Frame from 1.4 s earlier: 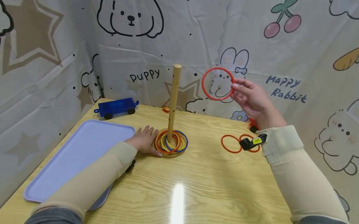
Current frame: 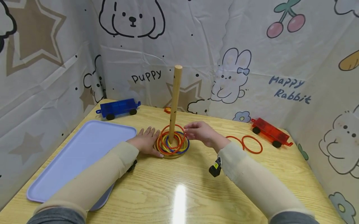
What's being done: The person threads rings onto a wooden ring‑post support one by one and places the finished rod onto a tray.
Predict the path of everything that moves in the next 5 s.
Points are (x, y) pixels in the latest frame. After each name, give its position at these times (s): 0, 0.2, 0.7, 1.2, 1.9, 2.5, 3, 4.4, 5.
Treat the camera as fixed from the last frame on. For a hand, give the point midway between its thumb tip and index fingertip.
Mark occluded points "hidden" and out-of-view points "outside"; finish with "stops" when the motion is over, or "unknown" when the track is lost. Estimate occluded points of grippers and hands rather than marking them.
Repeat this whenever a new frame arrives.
red plastic ring: (173, 136) (168, 143) stops
red plastic ring: (252, 144) (252, 144) (251, 144) (240, 122) (218, 81) (174, 94) (175, 127) (172, 138) (172, 138)
red plastic ring: (233, 144) (233, 144) (233, 144) (233, 144) (233, 144) (233, 144) (233, 144) (236, 146) (226, 116)
right hand: (185, 129) (202, 126) (241, 143) unknown

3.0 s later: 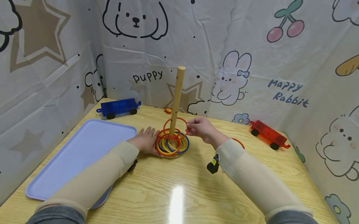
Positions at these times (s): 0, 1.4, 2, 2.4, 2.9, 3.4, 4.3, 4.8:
red plastic ring: (176, 128) (172, 139) (172, 139) (172, 139) (172, 139) hidden hidden hidden
red plastic ring: (234, 147) (234, 147) (226, 118) (192, 70) (172, 120) (172, 136) stops
right hand: (186, 125) (241, 144) (232, 115) (202, 74) (183, 114) (181, 130) (174, 114) (174, 113)

